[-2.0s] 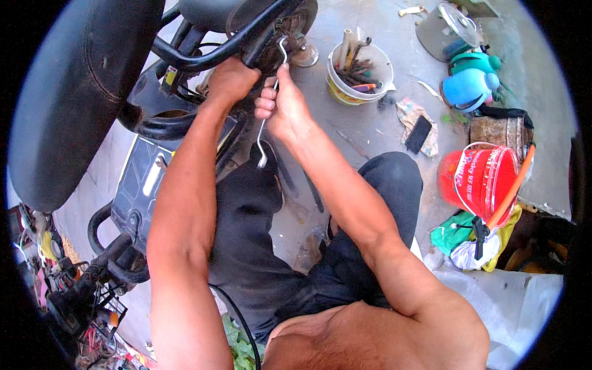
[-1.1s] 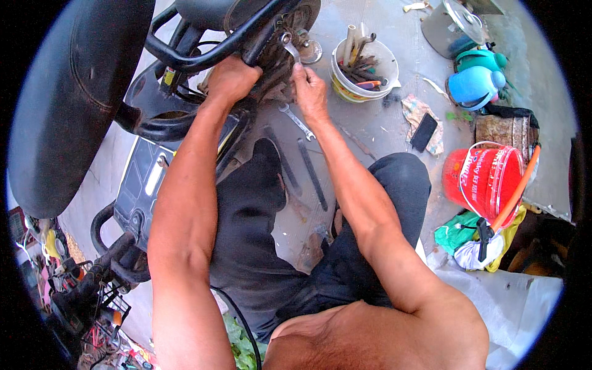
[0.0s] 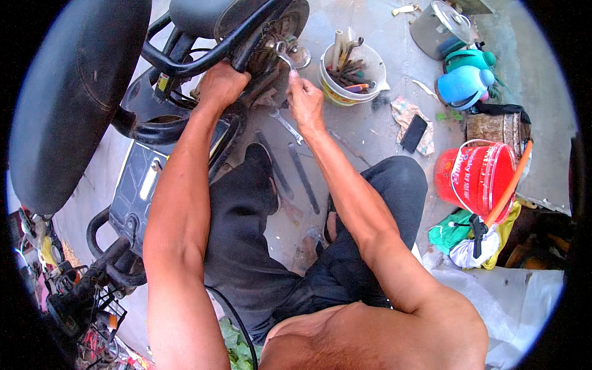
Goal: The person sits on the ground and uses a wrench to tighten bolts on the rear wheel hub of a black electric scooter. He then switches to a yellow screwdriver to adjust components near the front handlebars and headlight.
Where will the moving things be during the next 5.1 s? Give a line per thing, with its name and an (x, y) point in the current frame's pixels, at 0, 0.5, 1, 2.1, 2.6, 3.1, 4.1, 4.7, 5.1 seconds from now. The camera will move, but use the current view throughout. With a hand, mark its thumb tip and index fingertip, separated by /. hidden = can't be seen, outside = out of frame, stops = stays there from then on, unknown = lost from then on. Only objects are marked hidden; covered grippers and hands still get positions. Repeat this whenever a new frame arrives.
silver offset ring wrench: (298, 87) (290, 84) (270, 103) (284, 87) (275, 102) (299, 86) (284, 89) (298, 89) (301, 81)
right hand: (293, 73)/(289, 92) (284, 70)/(281, 86) (284, 68)/(269, 91) (280, 71)/(275, 89) (289, 64)/(273, 89) (292, 70)/(291, 91) (286, 66)/(277, 91) (305, 59)/(291, 85) (291, 65)/(289, 84)

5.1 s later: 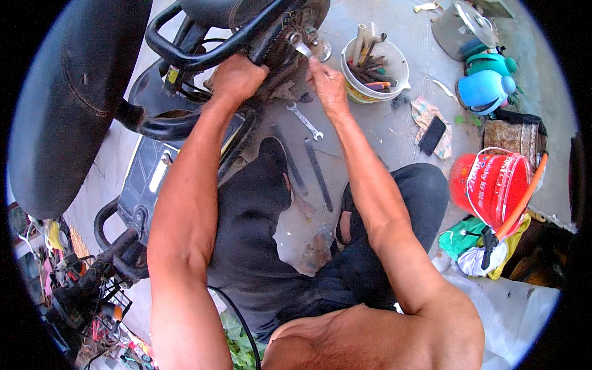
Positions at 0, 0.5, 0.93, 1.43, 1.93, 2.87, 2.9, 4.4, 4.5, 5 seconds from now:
silver offset ring wrench: (322, 76) (321, 70) (295, 96) (333, 75) (324, 67) (334, 126) (334, 136) (297, 134) (292, 135) (220, 163)
left hand: (262, 69)/(248, 65) (262, 69)/(252, 66) (263, 68)/(254, 66) (261, 67)/(249, 61) (266, 69)/(250, 63) (253, 138)/(235, 114) (250, 154)/(234, 130) (203, 258)/(201, 247) (200, 258)/(198, 249) (145, 275)/(136, 279)
right hand: (312, 59)/(308, 79) (308, 56)/(307, 73) (307, 58)/(290, 87) (327, 56)/(321, 81) (311, 54)/(310, 72) (341, 98)/(323, 114) (338, 106)/(322, 122) (274, 113)/(279, 116) (266, 114)/(271, 117) (192, 149)/(202, 150)

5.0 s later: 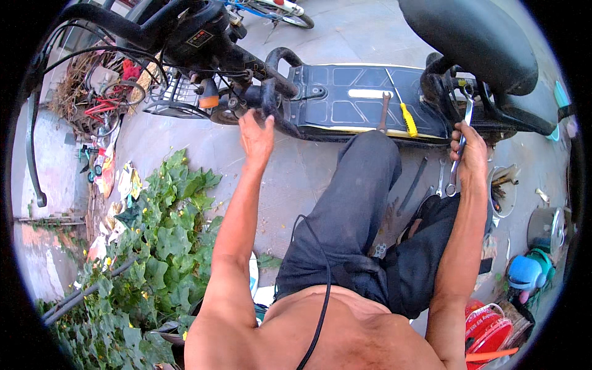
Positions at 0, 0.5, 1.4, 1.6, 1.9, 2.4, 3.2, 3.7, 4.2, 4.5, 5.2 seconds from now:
silver offset ring wrench: (462, 142) (449, 134) (450, 139) (452, 140) (453, 141) (455, 144) (452, 149) (458, 151) (516, 191) (493, 235) (446, 236)
left hand: (273, 118)/(256, 111) (270, 106)/(257, 108) (201, 91)/(195, 92) (199, 93)/(192, 93) (197, 92)/(188, 92) (253, 105)/(241, 96) (273, 101)/(263, 102) (272, 104)/(257, 106) (268, 106)/(255, 112) (265, 92)/(253, 101) (249, 90)/(242, 101)
right hand: (463, 122)/(459, 127) (447, 116)/(445, 122) (447, 122)/(445, 130) (450, 123)/(448, 131) unknown

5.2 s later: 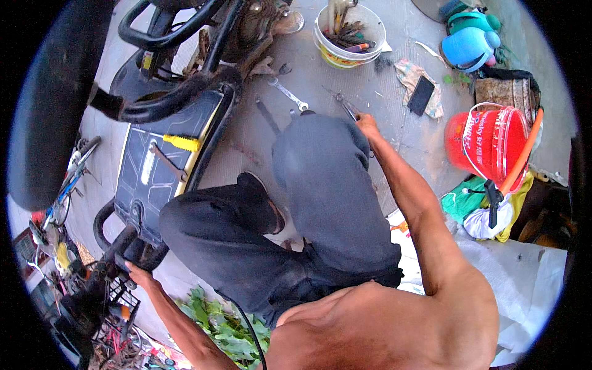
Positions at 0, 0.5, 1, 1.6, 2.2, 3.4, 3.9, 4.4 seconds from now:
silver offset ring wrench: (358, 121) (348, 101) (347, 105) (345, 100) hidden (332, 101) stops
left hand: (125, 261)/(135, 262) (124, 264)/(134, 265) (123, 265)/(133, 263) (125, 266)/(133, 264) (134, 253)/(132, 256) (136, 247)/(135, 251) (136, 253)/(134, 255) (134, 255)/(133, 256)
right hand: (350, 123)/(354, 124) (346, 108)/(348, 103) (349, 107)/(349, 102) (350, 104)/(352, 100) (323, 83)/(324, 81) (157, 215)/(161, 202) (180, 151)/(188, 132) (192, 150)/(203, 136)

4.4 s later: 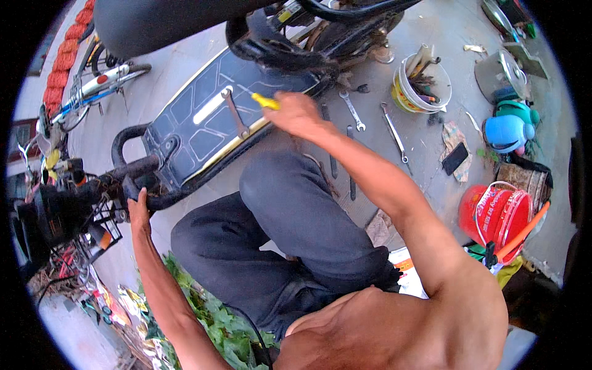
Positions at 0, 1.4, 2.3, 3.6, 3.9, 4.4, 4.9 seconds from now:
yellow-handled screwdriver: (259, 98) (178, 158) (172, 195) (167, 195) stops
left hand: (144, 186)/(139, 187) (158, 212)/(155, 210) (113, 240)/(107, 243) (114, 225)/(109, 234) (117, 226)/(112, 233) (126, 228)/(115, 234) (133, 228)/(118, 235)
right hand: (270, 113)/(282, 107) (197, 170)/(211, 139) (173, 196)/(182, 181) (167, 198)/(176, 183) (164, 203)/(170, 186) stops

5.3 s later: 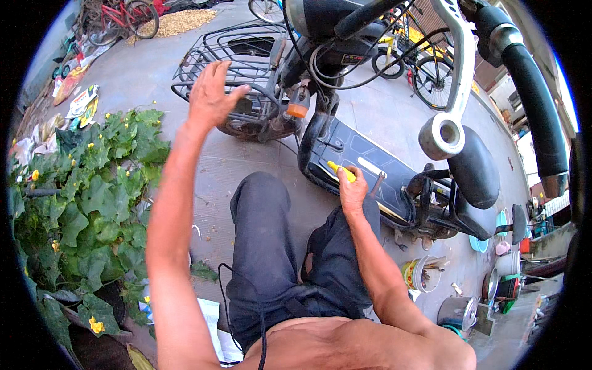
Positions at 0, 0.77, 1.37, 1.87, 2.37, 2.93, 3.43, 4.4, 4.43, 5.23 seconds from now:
yellow-handled screwdriver: (334, 166) (337, 166) (351, 165) (306, 136) (296, 144) (290, 142) (288, 144) (302, 154) (301, 153) (289, 136)
left hand: (245, 87)/(227, 63) (250, 107)/(227, 100) (255, 82)/(250, 79) (252, 66)/(247, 65) (267, 74)/(258, 76) (269, 77)/(258, 80) (270, 70)/(256, 75) (230, 97)/(220, 82) stops
right hand: (340, 168)/(347, 169) (345, 170)/(349, 171) (373, 183)/(366, 178) (319, 158)/(314, 154) (302, 167)/(295, 172) (294, 164)/(288, 168) (291, 167)/(285, 171) (308, 177)/(302, 178) (306, 176)/(300, 177) (294, 159)/(287, 163)

